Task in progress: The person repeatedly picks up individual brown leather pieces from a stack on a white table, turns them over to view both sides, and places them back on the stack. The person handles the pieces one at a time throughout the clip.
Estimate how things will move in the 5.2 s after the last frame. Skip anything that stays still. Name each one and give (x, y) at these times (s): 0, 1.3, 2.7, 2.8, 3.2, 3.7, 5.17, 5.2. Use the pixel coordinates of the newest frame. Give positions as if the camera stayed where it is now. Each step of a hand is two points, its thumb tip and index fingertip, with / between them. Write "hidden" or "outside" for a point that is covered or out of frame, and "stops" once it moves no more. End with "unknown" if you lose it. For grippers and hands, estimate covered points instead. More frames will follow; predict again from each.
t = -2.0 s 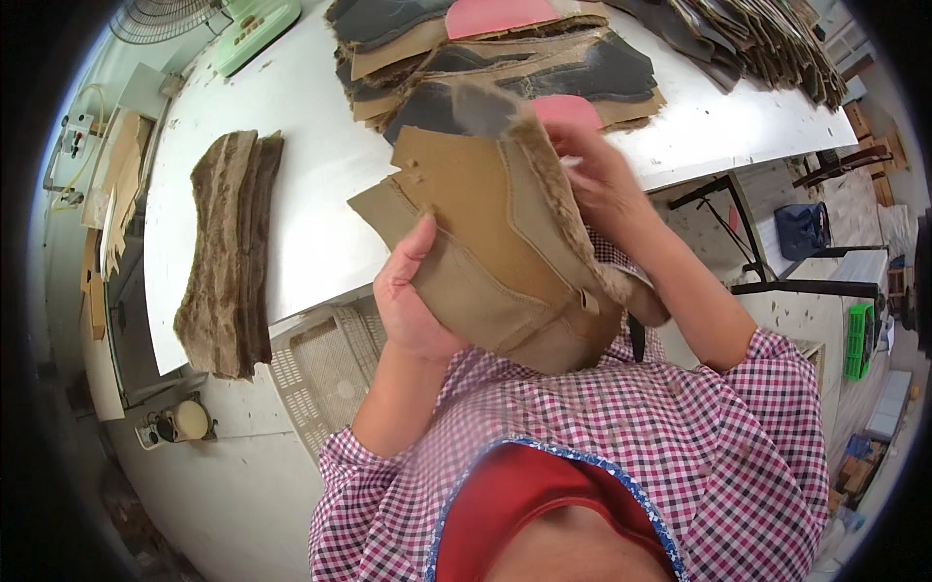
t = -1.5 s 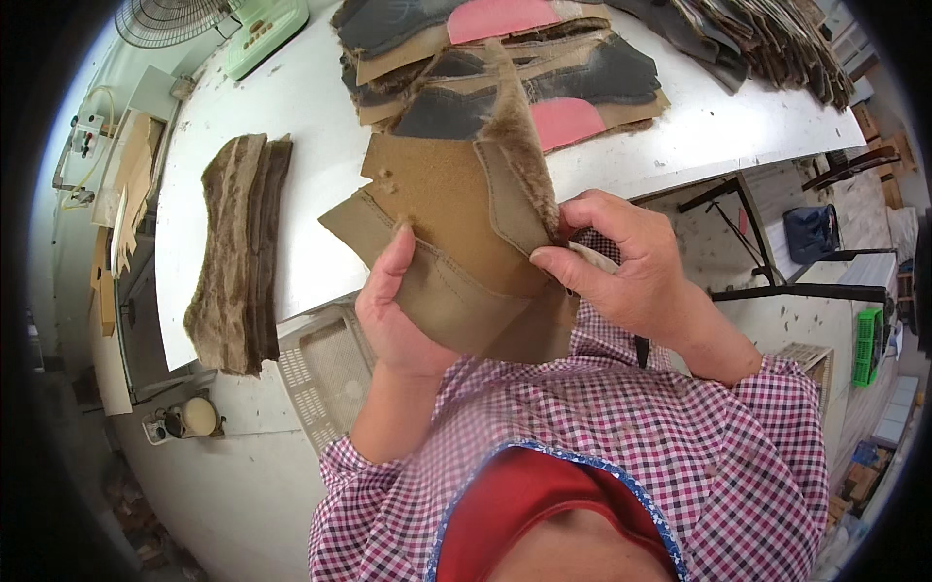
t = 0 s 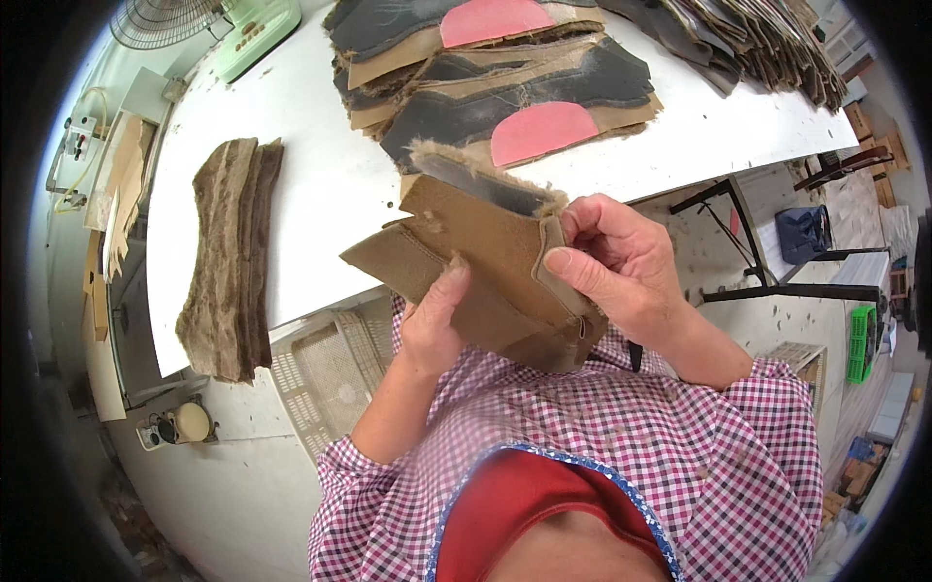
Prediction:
brown fur-lined leather boot piece: (488, 276) (464, 185) (452, 177) (454, 177) (458, 180) (445, 190) (534, 169) (533, 167)
left hand: (453, 270)/(472, 222) (495, 319)/(503, 272) (482, 317)/(486, 250) (483, 313)/(490, 250) (508, 268)/(492, 230) (517, 286)/(502, 251) (574, 314)/(559, 278) (575, 314)/(560, 277)
right hand: (553, 257)/(553, 240) (588, 213)/(543, 221) (567, 280)/(576, 253) (572, 288)/(579, 262) (569, 283)/(573, 272) (563, 277)/(575, 267) (619, 106)/(606, 105) (622, 98)/(606, 90)

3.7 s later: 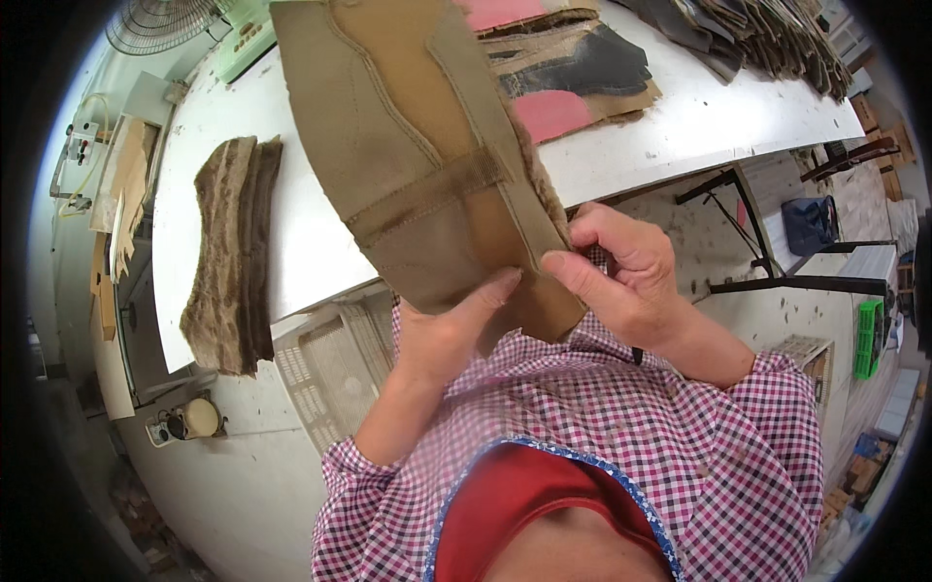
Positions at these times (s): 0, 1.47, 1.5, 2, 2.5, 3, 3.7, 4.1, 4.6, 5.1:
brown fur-lined leather boot piece: (434, 182) (523, 157) (522, 155) (437, 34) (479, 197) (463, 205) (487, 202) (482, 201) (486, 201) (458, 226)
left hand: (507, 277)/(493, 241) (569, 305)/(555, 269) (570, 305)/(556, 268) (397, 255)/(380, 216) (441, 257)/(430, 243) (358, 199)/(369, 210) (358, 186)/(360, 151) (492, 224)/(446, 162) (494, 193)/(478, 157) (442, 201)/(402, 197)
right hand: (554, 268)/(566, 257) (603, 90)/(591, 89) (606, 81)/(590, 74) outside (576, 151)/(563, 145) (597, 181)/(571, 154) (555, 196)/(561, 147) (557, 204)/(565, 150) (577, 186)/(573, 138) (595, 183)/(587, 151)

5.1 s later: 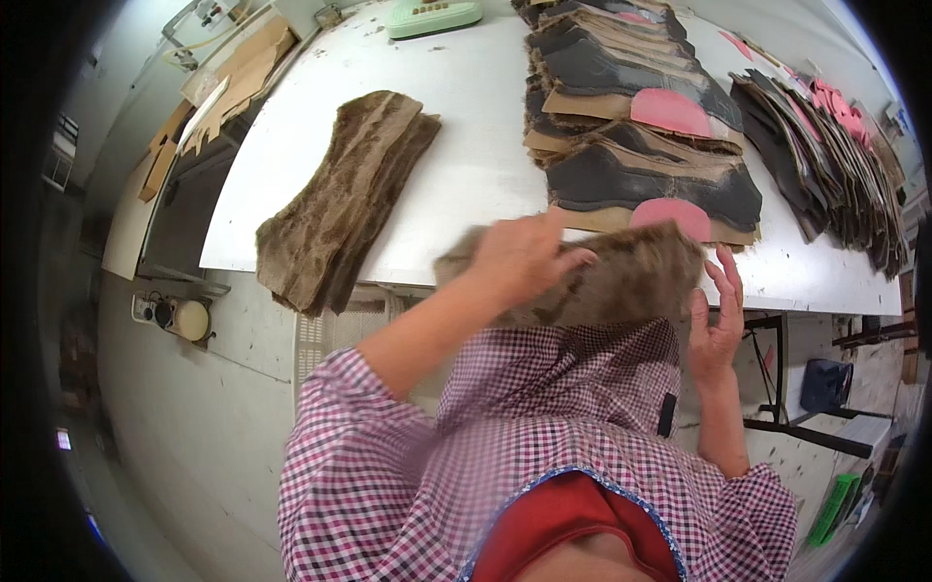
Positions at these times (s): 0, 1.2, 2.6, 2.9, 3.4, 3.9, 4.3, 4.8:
brown fur-lined leather boot piece: (590, 279) (354, 181) stops
brown fur-lined leather boot piece: (658, 192) (659, 220) (646, 242) (622, 284) (625, 288) (628, 267) (628, 272) (634, 275)
left hand: (583, 252)/(546, 231) (663, 274)/(675, 269) (633, 245)/(643, 233) (578, 277)/(597, 273) (608, 320)/(640, 290) (612, 306)/(636, 284) (599, 311)/(619, 289) (622, 321)/(645, 296)
right hand: (703, 291)/(707, 265) (683, 199)/(669, 215) (697, 276)/(694, 255) (709, 296)/(689, 280) (652, 271)/(640, 264) (698, 301)/(703, 285) (696, 314)/(693, 298) (701, 320)/(703, 316)

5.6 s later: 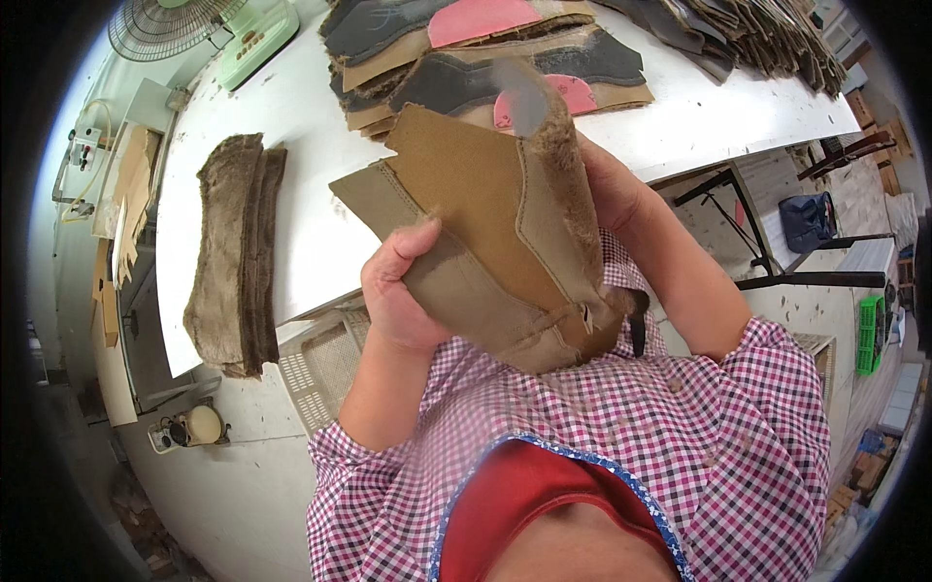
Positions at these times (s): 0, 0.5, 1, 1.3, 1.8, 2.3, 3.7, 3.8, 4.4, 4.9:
brown fur-lined leather boot piece: (495, 247) (504, 245) (480, 246) (473, 252) (474, 253) (490, 258) (490, 266) (492, 264) (475, 264) (488, 268)
left hand: (399, 230)/(451, 183) (424, 235)/(461, 189) (396, 228)/(440, 181) (388, 247)/(432, 195) (393, 232)/(421, 186) (381, 230)/(419, 190) (402, 241)/(445, 191) (401, 242)/(444, 192) (395, 254)/(435, 203) (412, 239)/(446, 201)
right hand: (547, 116)/(490, 129) (510, 165)/(494, 170) (552, 245)/(562, 212) (554, 267)/(564, 237) (566, 243)/(575, 206) (560, 126)/(521, 137) (550, 258)/(559, 229) (552, 264)/(561, 235) (550, 262)/(560, 243) (546, 251)/(553, 238)

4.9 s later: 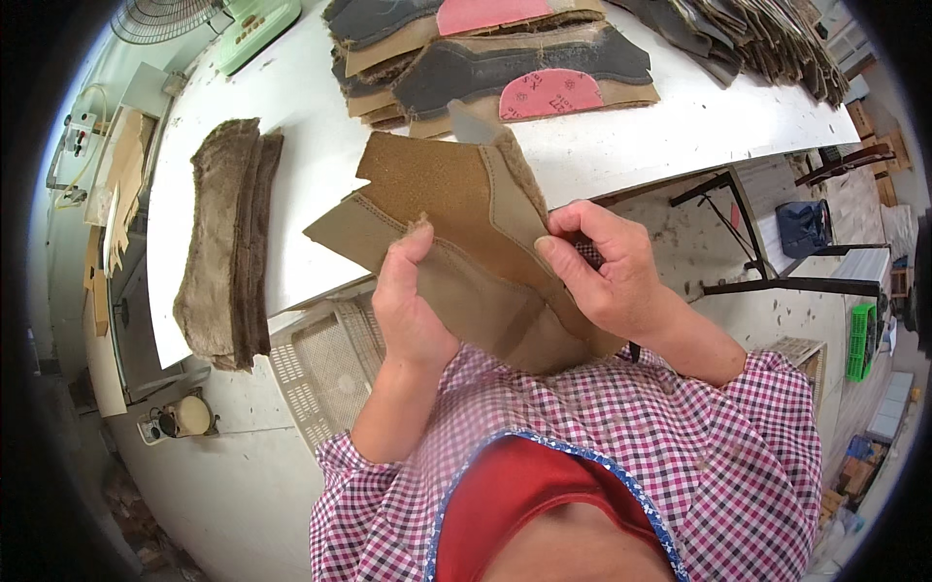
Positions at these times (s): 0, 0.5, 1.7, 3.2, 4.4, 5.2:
brown fur-lined leather boot piece: (488, 262) (488, 258) (513, 257) (526, 200) (432, 169) (432, 152)
left hand: (410, 231)/(445, 192) (426, 227)/(471, 193) (462, 226)/(507, 196) (534, 324)/(550, 252) (475, 273)/(476, 213) (493, 248)/(475, 204)
right hand: (547, 246)/(555, 233) (549, 228)/(557, 213) (560, 223)/(575, 216) (620, 121)/(566, 133) (573, 235)/(581, 201) (564, 243)/(571, 227)

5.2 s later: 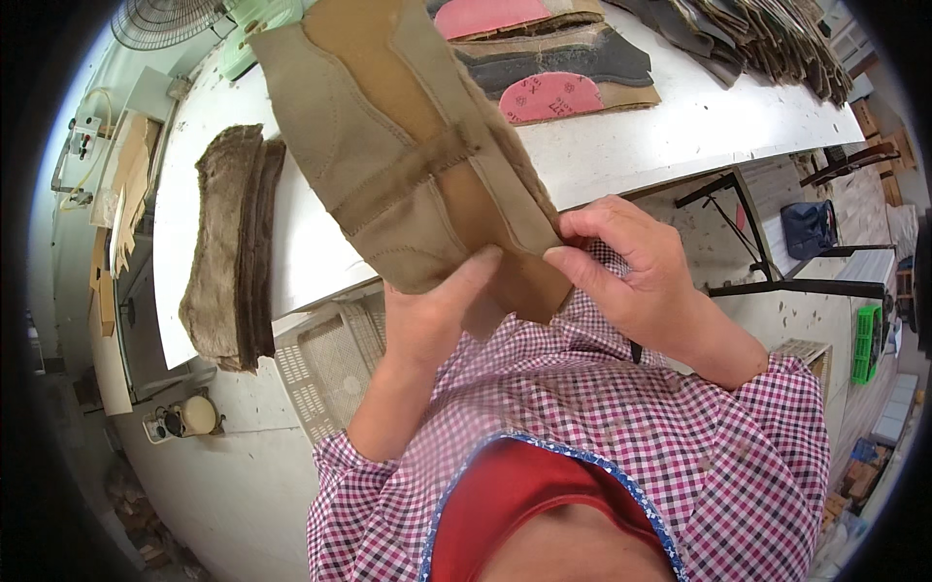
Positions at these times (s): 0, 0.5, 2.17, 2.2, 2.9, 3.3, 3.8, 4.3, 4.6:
brown fur-lined leather boot piece: (430, 160) (439, 167) (485, 177) (484, 177) (496, 172) (503, 179) (519, 180) (535, 185) (537, 177)
left hand: (491, 255)/(473, 211) (516, 274)/(491, 225) (544, 296)/(526, 266) (544, 297)/(526, 267) (544, 293)/(532, 266) (549, 307)/(541, 276) (551, 313)/(546, 282) (560, 320)/(553, 293) (566, 320)/(557, 285)
right hand: (561, 250)/(568, 234) (553, 247)/(554, 230) (561, 185)/(572, 168) (558, 184)/(568, 170) (572, 179)/(594, 181) (579, 185)/(597, 198) (595, 167)/(608, 191) (610, 170)/(629, 200) (625, 128)/(631, 170)

